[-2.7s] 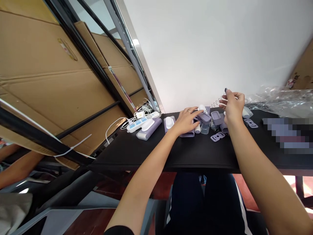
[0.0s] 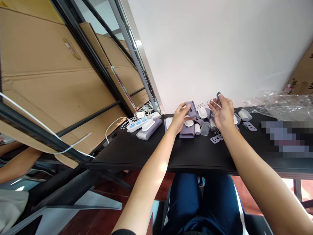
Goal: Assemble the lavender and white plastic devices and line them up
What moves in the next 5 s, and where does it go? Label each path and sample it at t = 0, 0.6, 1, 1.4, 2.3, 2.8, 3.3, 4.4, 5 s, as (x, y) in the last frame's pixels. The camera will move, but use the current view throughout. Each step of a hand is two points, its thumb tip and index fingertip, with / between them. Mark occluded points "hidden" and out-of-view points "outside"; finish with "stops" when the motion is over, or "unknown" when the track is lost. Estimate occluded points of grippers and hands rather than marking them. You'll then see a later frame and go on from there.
lavender end cap: (192, 110) (191, 109) (190, 109) (189, 109) (172, 105) (147, 111) (150, 109) (166, 111) (165, 111)
coil spring with lavender plate: (206, 104) (205, 100) (205, 103) (203, 104) (187, 105) (150, 97) (155, 94) (180, 110) (178, 109)
lavender device body with white brush: (168, 124) (168, 124) (168, 124) (168, 124) (168, 124) (164, 128) hidden (197, 106) (194, 106)
left hand: (191, 105)/(190, 103) (191, 105)/(188, 103) (190, 104)/(188, 103) (189, 104)/(187, 105) (166, 100)/(171, 101) (141, 109)/(148, 108) (145, 104)/(152, 106) (164, 104)/(167, 107) (163, 104)/(163, 107)
right hand: (222, 93)/(223, 100) (207, 100)/(219, 99) (206, 101)/(218, 99) (204, 103)/(216, 99) (203, 101)/(202, 106) (164, 127)/(171, 116) unknown

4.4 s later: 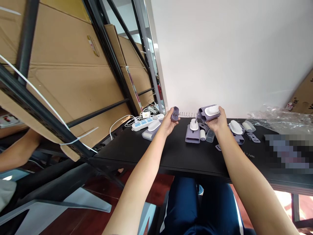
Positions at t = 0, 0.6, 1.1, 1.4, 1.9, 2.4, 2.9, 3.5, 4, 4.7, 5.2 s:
lavender end cap: (175, 114) (173, 114) (176, 115) (179, 117) (184, 118) (184, 118) (183, 118) (180, 116) (183, 118) (182, 117) (162, 130)
lavender device body with white brush: (209, 113) (206, 113) (206, 112) (206, 112) (201, 112) (201, 112) (200, 111) (199, 111) (198, 111) (196, 111) (174, 124)
left hand: (174, 107)/(176, 111) (173, 107)/(172, 110) (180, 111)/(174, 111) (182, 110)/(179, 110) (182, 110)/(183, 111) (179, 112)/(184, 113) (177, 113)/(183, 113) (185, 114)/(182, 111) (178, 112)/(177, 107) (182, 111)/(180, 107) (166, 123)/(163, 124)
right hand: (219, 106)/(215, 107) (216, 106)/(212, 107) (217, 107)/(211, 107) (215, 106)/(212, 107) (208, 106)/(208, 108) (206, 106)/(207, 109) (203, 107)/(207, 110) (203, 107)/(207, 109) (201, 107)/(205, 109) (200, 107)/(203, 109) (208, 107)/(213, 105)

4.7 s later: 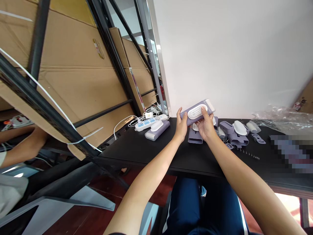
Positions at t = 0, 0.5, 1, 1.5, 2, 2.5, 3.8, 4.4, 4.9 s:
lavender end cap: (184, 117) (165, 131) (158, 138) (159, 137) (159, 140) stops
lavender device body with white brush: (199, 112) (177, 125) (167, 132) (170, 131) (164, 134) stops
hollow lavender housing: (195, 136) (195, 136) (195, 136) (195, 136) (194, 136) hidden (178, 115) (175, 115) (178, 114)
white oval brush: (195, 127) (195, 127) (195, 127) (198, 124) (202, 119) (196, 122) (188, 136) stops
small white bar insert: (206, 135) (206, 135) (206, 135) hidden hidden hidden hidden (191, 119) (186, 123)
left hand: (185, 112)/(182, 108) (168, 124)/(166, 124) (167, 140)/(157, 130) (177, 136)/(173, 126) (201, 131)/(194, 121) unknown
right hand: (203, 107)/(206, 110) (211, 108)/(215, 105) (217, 108)/(222, 105) (189, 126)/(193, 120) (201, 122)/(200, 115) (196, 125)/(195, 117) (201, 134)/(201, 129) (192, 117)/(195, 115) (186, 121)/(187, 120)

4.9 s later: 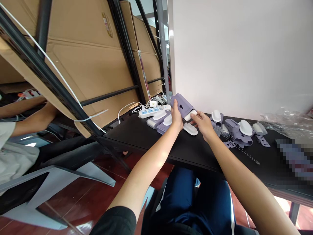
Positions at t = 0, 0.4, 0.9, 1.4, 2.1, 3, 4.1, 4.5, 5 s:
white oval brush: (190, 129) (190, 129) (190, 129) (190, 129) (190, 129) (190, 129) (189, 128) (198, 126) (196, 128)
clear plastic cover: (217, 131) (217, 131) (217, 131) (217, 131) (212, 131) (198, 118) (187, 110) (190, 115) (190, 112)
left hand: (175, 100)/(177, 100) (173, 101)/(177, 102) (176, 100)/(177, 100) (168, 98)/(171, 98) (171, 101)/(177, 102) (180, 100)/(180, 101) (175, 100)/(178, 100) (184, 99)/(185, 101) (176, 102)/(188, 101)
right hand: (191, 113)/(191, 113) (190, 115)/(189, 113) (188, 117)/(191, 109) (212, 104)/(207, 111) (209, 131)/(213, 134) (195, 122)/(198, 122) (190, 133)/(190, 124) (200, 131)/(200, 124) (197, 133)/(198, 126)

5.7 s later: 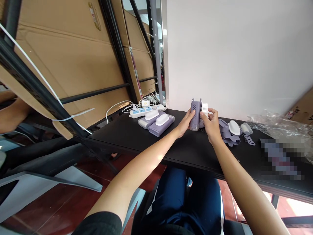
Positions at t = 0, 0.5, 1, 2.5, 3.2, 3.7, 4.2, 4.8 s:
hollow lavender housing: (195, 114) (196, 116) (201, 114) (183, 119) (176, 122) stops
white oval brush: (204, 110) (206, 110) (211, 113) (185, 113) (177, 118) stops
clear plastic cover: (194, 129) (194, 130) hidden (181, 125) (173, 127) stops
metal coil spring: hidden hidden hidden hidden hidden (219, 110) (220, 109) (226, 111)
metal coil spring: hidden hidden hidden hidden hidden (211, 144) (186, 143) (186, 143)
left hand: (195, 110)/(199, 107) (198, 112)/(201, 108) (205, 125)/(199, 107) (183, 109)/(185, 112) (190, 116)/(191, 115) (190, 119)/(189, 117) (190, 121)/(191, 121) (192, 114)/(193, 116)
right hand: (202, 112)/(207, 110) (204, 111)/(207, 110) (212, 108)/(200, 109) (204, 123)/(204, 123) (201, 124)/(202, 121) (217, 108)/(216, 107) (218, 107)/(218, 108) (218, 108)/(221, 108)

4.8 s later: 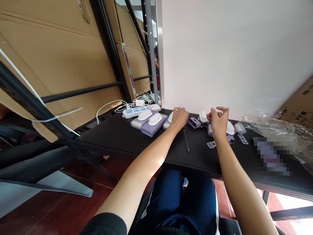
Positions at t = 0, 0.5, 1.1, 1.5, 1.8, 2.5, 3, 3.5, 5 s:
metal coil spring: (221, 111) (217, 113) (211, 117) (216, 114) (216, 114) (215, 114) (218, 113) (217, 114) (211, 107)
slotted lavender plate: hidden (194, 108) (197, 110) (197, 111) (198, 111) stops
left hand: (188, 114)/(188, 116) (192, 106)/(196, 109) (196, 108)/(200, 108) (196, 108)/(200, 112) (197, 110)/(201, 110) (198, 111)/(201, 108) (198, 112)/(202, 109) (201, 116)/(204, 110) (199, 112)/(199, 115)
right hand: (213, 108)/(216, 109) (226, 105)/(213, 111) (198, 114)/(200, 110) (200, 113)/(201, 111) (200, 112)/(201, 111) (201, 113)/(202, 111) (203, 112)/(204, 110) (202, 113)/(204, 110) (198, 114)/(201, 112)

